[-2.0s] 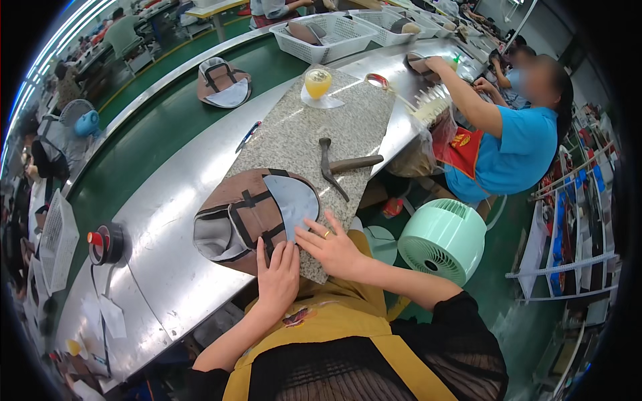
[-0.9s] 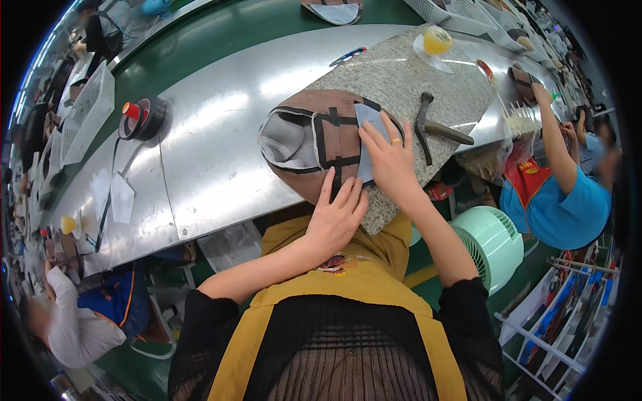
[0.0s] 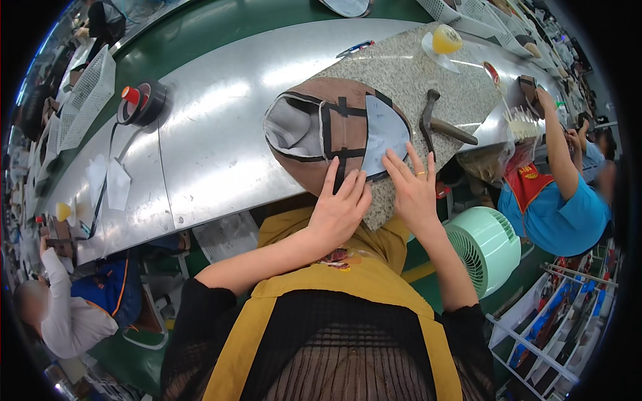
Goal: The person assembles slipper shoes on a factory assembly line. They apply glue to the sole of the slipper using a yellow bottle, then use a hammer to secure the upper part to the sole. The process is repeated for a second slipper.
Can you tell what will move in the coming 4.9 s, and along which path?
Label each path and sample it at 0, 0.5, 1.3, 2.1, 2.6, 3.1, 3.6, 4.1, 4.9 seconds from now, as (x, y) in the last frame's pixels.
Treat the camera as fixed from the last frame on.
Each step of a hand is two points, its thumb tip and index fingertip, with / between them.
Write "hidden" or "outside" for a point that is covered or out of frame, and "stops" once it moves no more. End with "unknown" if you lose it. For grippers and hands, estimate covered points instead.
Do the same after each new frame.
brown slipper upper with black straps: (338, 133) (337, 133) (338, 136) (338, 137) (333, 146) (330, 149) (348, 120) (356, 121) (356, 121)
yellow glue bottle: (446, 40) (446, 40) (446, 40) (446, 40) (446, 40) (446, 40) (446, 40) (436, 42) (477, 110)
left hand: (359, 206)/(365, 186) (360, 204)/(365, 185) (361, 206)/(368, 186) (361, 207)/(367, 188) (299, 193)/(315, 174) (277, 174)/(285, 160) (295, 117)/(315, 105) (415, 71)/(423, 65) (397, 72)/(403, 64)
right hand: (399, 181)/(388, 158) (390, 159)/(375, 134) (389, 158)/(373, 133) (410, 166)/(396, 142) (393, 193)/(374, 174) (380, 216)/(362, 204) (442, 117)/(437, 97) (424, 44)/(435, 25) (497, 97)/(474, 88)

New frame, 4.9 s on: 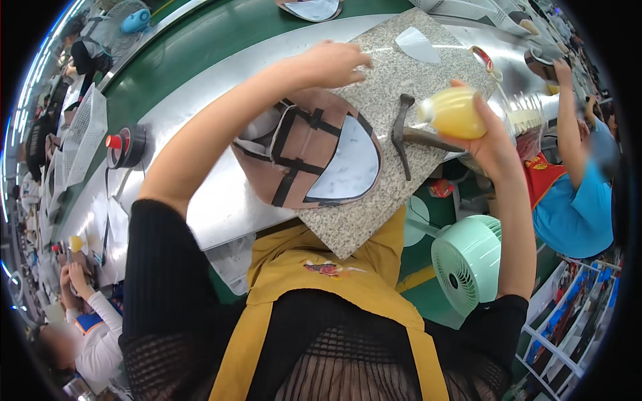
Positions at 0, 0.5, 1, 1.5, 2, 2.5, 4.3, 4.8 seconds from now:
brown slipper upper with black straps: (307, 148) (305, 172) (311, 173) (314, 176) (312, 179) (316, 177) stops
yellow glue bottle: (454, 112) (372, 169) (350, 128) (351, 163) (355, 199) (356, 141) (367, 150) (374, 144)
left hand: (360, 79)/(367, 67) (312, 150)/(310, 121) (320, 159)/(324, 126) (324, 154)/(318, 123) (321, 159)/(311, 132) (324, 155)/(320, 123) stops
right hand: (477, 93)/(449, 84) (364, 180)/(372, 127) (346, 135)/(347, 92) (349, 173)/(344, 126) (357, 205)/(349, 156) (355, 146)/(349, 101) (363, 154)/(362, 109) (367, 150)/(373, 103)

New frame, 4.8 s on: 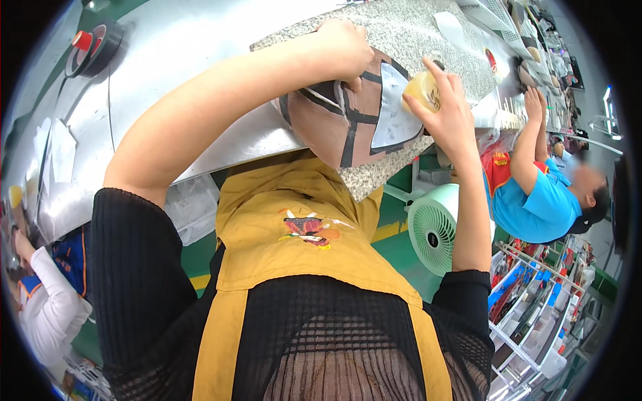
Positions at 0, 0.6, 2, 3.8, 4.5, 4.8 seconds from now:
brown slipper upper with black straps: (349, 107) (352, 108) (358, 101) (394, 82) (399, 183) (392, 253)
yellow glue bottle: (423, 93) (418, 46) (477, 26) stops
left hand: (352, 88)/(352, 58) (343, 92)/(352, 65) (327, 70)/(322, 39) (297, 4)/(374, 21) (389, 133)/(399, 120) (413, 250)/(417, 229)
right hand: (408, 97)/(426, 59) (402, 51)/(428, 22) (450, 100)/(453, 87) (458, 108)/(449, 95) (499, 181)/(499, 165) (433, 222)/(416, 217)

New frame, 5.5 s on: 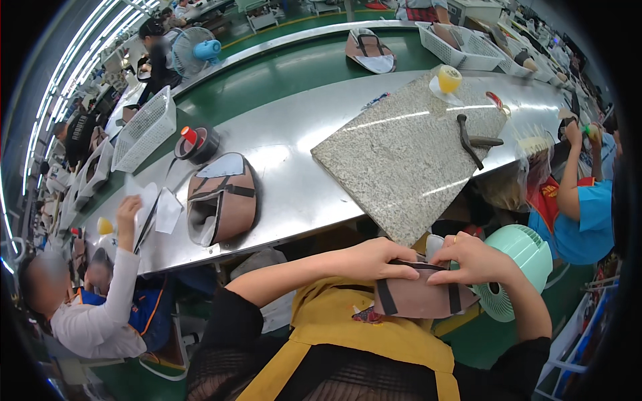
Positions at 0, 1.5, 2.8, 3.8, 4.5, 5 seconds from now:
brown slipper upper with black straps: (421, 289) (411, 274) (409, 256) stops
cobbler's hammer: (472, 141) (472, 141) (472, 141) (482, 146) (462, 234) (452, 248)
left hand: (416, 277)/(413, 270) (407, 252)/(407, 247) (408, 234)/(411, 230) (406, 245)/(419, 237) (402, 244)/(415, 236) (401, 237)/(411, 230)
right hand: (434, 280)/(434, 267) (424, 254)/(423, 249) (426, 236)/(428, 231) (474, 155)/(471, 155) (454, 246)/(448, 228) (443, 250)/(440, 237)

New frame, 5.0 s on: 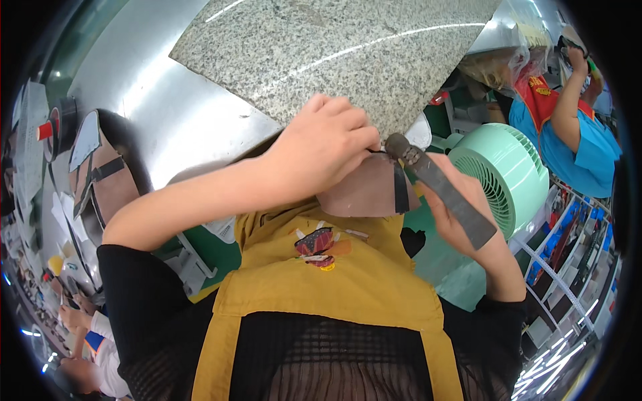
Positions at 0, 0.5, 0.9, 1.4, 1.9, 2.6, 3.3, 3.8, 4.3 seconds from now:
brown slipper upper with black straps: (371, 184) (369, 186) (368, 182) (362, 182) (360, 180) (359, 182) (356, 181) (360, 177) (350, 185)
cobbler's hammer: (439, 184) (459, 175) (443, 174) (419, 192) (420, 184) (411, 179) (408, 175) (426, 166) (383, 191)
left hand: (353, 155)/(368, 143) (349, 160)/(366, 154) (341, 155)/(356, 151) (335, 153)/(349, 145) (328, 155)/(343, 149) (317, 159)/(335, 151) (315, 151)/(331, 146) (315, 153)/(327, 150) (316, 153)/(322, 149)
right hand: (424, 184)/(419, 160) (430, 193)/(421, 160) (426, 182)/(416, 158) (412, 194)/(400, 163) (410, 200)/(395, 162) (404, 185)/(385, 155) (399, 194)/(385, 161) (400, 190)/(384, 153) (380, 194)/(365, 161)

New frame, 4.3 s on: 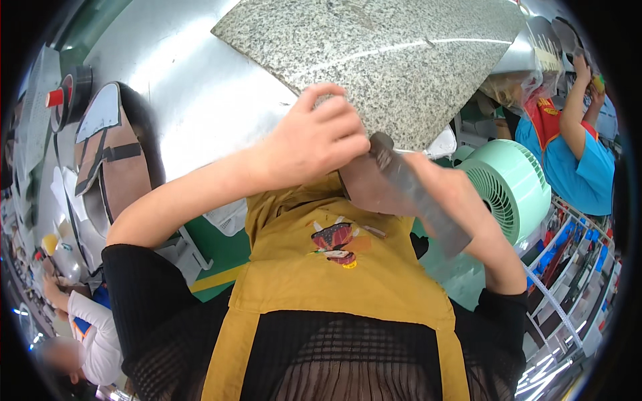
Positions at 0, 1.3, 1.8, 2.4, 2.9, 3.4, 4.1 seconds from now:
brown slipper upper with black straps: (381, 184) (404, 214) (401, 182) (397, 184) stops
cobbler's hammer: (417, 192) (450, 190) (465, 179) (447, 189) (465, 179) (466, 179) (456, 188)
left hand: (350, 151)/(358, 147) (387, 188)/(391, 181) (374, 161)/(391, 153) (372, 161)/(388, 149) (367, 164)/(384, 157) (360, 162)/(379, 156) (355, 163)/(370, 158)
right hand: (409, 196)/(400, 164) (425, 198)/(439, 174) (447, 183)/(442, 161) (436, 188)/(431, 170) (444, 193)/(438, 165) (446, 180)/(437, 167) (432, 198)/(422, 161)

